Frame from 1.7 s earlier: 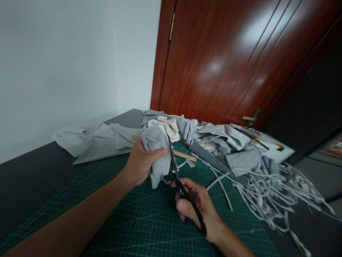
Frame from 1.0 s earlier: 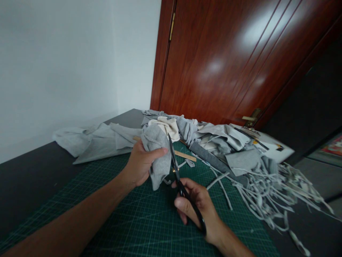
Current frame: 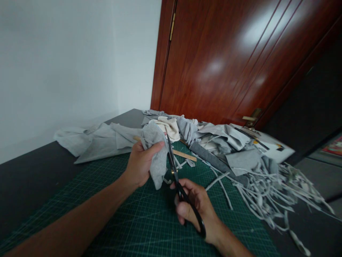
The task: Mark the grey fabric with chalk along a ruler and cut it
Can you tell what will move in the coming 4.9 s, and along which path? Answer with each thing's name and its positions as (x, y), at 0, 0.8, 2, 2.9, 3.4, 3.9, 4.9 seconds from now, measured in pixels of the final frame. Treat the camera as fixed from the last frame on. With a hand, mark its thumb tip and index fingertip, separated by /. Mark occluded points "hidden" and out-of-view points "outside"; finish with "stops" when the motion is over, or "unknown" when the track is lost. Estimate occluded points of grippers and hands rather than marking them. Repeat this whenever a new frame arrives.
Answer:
left hand: (169, 143)/(164, 135) (169, 144)/(161, 137) (167, 143)/(163, 137) (169, 145)/(166, 143) (171, 145)/(167, 144) (171, 147)/(168, 146) (166, 147)/(162, 140)
right hand: (176, 211)/(172, 193) (175, 206)/(171, 193) (168, 209)/(171, 194) (180, 212)/(172, 192) (180, 210)/(172, 192) (178, 205)/(172, 192) (167, 210)/(170, 191)

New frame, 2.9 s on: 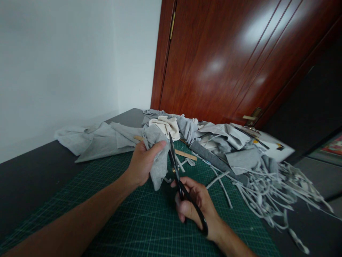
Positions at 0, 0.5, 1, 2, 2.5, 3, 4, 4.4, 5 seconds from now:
small grey fabric piece: (158, 155) (159, 156) (159, 156) (157, 155) (157, 155) (159, 156) (163, 159) stops
left hand: (170, 143)/(166, 142) (171, 144)/(168, 143) (171, 145)/(168, 145) (167, 146)/(163, 139) (168, 141)/(163, 142) (167, 143)/(165, 147) (169, 147)/(168, 147) (170, 147)/(168, 148) (170, 147)/(165, 144)
right hand: (180, 210)/(173, 191) (180, 208)/(173, 190) (178, 203)/(173, 190) (167, 208)/(170, 189) (176, 214)/(172, 193) (180, 210)/(170, 191) (179, 206)/(171, 189) (180, 204)/(174, 191) (175, 201)/(174, 190)

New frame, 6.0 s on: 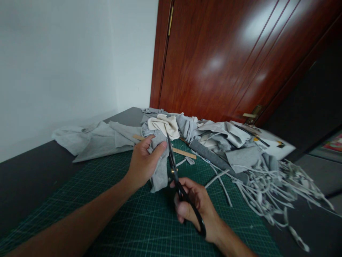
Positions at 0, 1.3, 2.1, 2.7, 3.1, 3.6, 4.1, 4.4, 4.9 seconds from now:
black-handled tailor's scissors: (176, 181) (178, 180) (178, 180) (178, 181) (176, 182) (174, 183) (170, 189) stops
small grey fabric piece: (159, 160) (160, 161) (159, 161) (159, 161) (159, 162) (156, 160) (153, 157) (154, 160) (154, 161)
left hand: (166, 143)/(165, 145) (166, 144)/(167, 145) (166, 144)/(167, 145) (166, 143)/(166, 145) (166, 142)/(165, 145) (160, 137)/(156, 139) (159, 136)/(149, 139) (160, 136)/(154, 135) (153, 135)/(152, 133)
right hand: (177, 212)/(173, 194) (175, 204)/(172, 192) (171, 203)/(172, 192) (168, 208)/(172, 193) (178, 210)/(171, 195) (182, 210)/(170, 198) (182, 220)/(165, 205) (183, 217)/(167, 202) (183, 219)/(169, 203)

